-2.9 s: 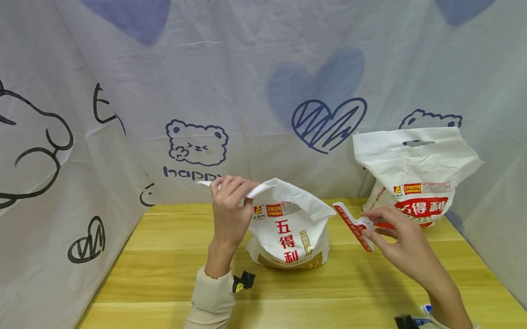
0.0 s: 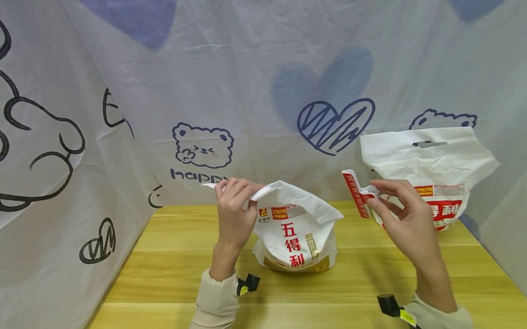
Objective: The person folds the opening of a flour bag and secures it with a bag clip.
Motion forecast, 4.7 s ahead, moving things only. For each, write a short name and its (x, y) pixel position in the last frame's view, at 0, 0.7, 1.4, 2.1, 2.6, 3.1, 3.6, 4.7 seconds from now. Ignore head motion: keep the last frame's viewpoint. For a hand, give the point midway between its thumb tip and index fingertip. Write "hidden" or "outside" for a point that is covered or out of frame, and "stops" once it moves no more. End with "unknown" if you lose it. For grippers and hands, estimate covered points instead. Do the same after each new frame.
red and white bag clip: (357, 194) (353, 191) (349, 189) (344, 190) (342, 189) (340, 195) (338, 196) (330, 194)
right hand: (363, 192) (358, 190) (355, 188) (351, 187) (350, 188) (349, 192) (345, 191) (335, 186)

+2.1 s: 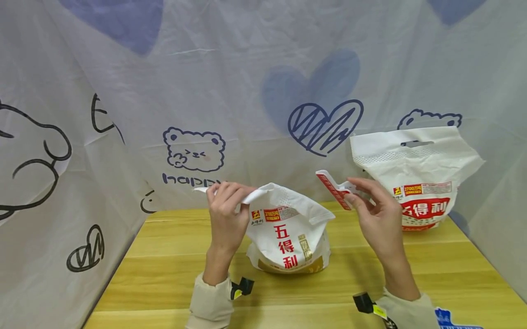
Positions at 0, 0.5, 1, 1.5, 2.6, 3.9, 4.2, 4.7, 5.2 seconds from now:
red and white bag clip: (335, 190) (333, 189) (331, 196) (329, 196) (321, 195) (312, 198) (310, 199) (308, 200) (303, 202)
right hand: (342, 187) (341, 188) (339, 192) (336, 191) (326, 186) (316, 188) (314, 189) (312, 191) (306, 193)

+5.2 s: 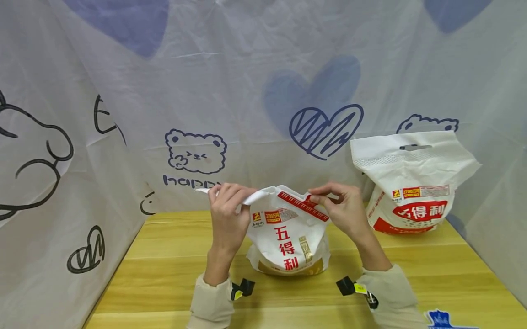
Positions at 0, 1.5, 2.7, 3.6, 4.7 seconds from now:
left hand: (252, 193) (251, 192) (258, 200) (277, 247) (275, 255)
right hand: (307, 194) (303, 197) (315, 204) (308, 239) (306, 250)

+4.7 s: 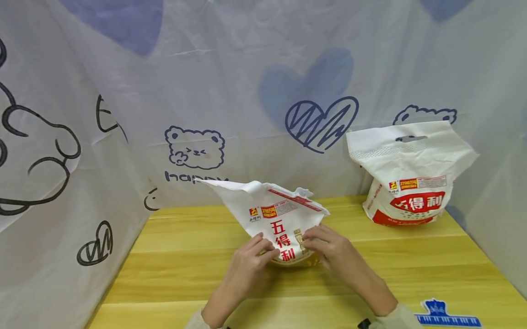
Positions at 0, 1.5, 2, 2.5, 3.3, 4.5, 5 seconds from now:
white and gold flour bag: (277, 223) (259, 220) (254, 218) (247, 215) (235, 212) (207, 206) (196, 203)
left hand: (272, 247) (252, 245) (251, 242) (245, 239) (233, 236) (206, 229) (196, 224)
right hand: (302, 242) (284, 238) (280, 235) (273, 231) (261, 227) (232, 220) (222, 216)

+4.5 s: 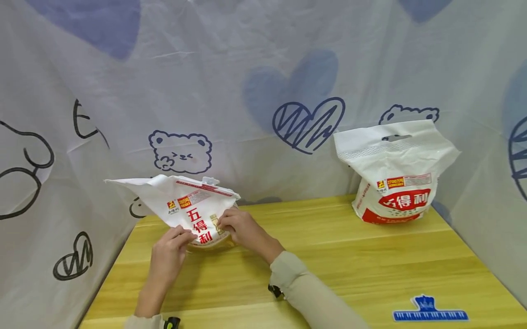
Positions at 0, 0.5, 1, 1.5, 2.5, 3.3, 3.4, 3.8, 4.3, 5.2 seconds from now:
white and gold flour bag: (194, 211) (182, 209) (177, 206) stops
left hand: (194, 235) (183, 231) (176, 228) (173, 226) (175, 227) (191, 231) (196, 231) (212, 231) (235, 226) (272, 222)
right hand: (221, 225) (210, 221) (204, 218) (201, 217) (201, 219) (217, 223) (222, 223) (242, 224) (270, 220) (317, 210)

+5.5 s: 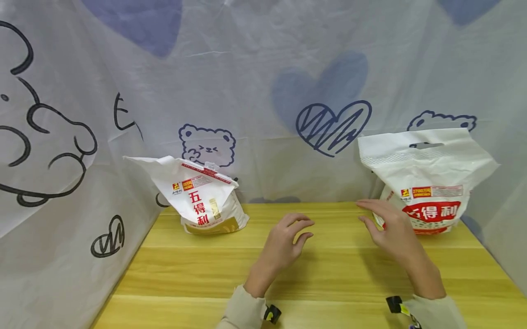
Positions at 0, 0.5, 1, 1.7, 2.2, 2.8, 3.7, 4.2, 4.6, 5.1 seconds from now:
white and red flour bag: (423, 181) (423, 181) (423, 181) (422, 181) (420, 182) (417, 185) (411, 187) (408, 188) (405, 190) (397, 192)
left hand: (309, 225) (338, 224) (372, 221) (400, 215) (411, 218) (410, 214) (402, 213) (398, 215) (394, 217) (386, 219)
right hand: (352, 210) (381, 211) (414, 217) (435, 218) (433, 218) (429, 215) (421, 218) (418, 220) (415, 223) (407, 224)

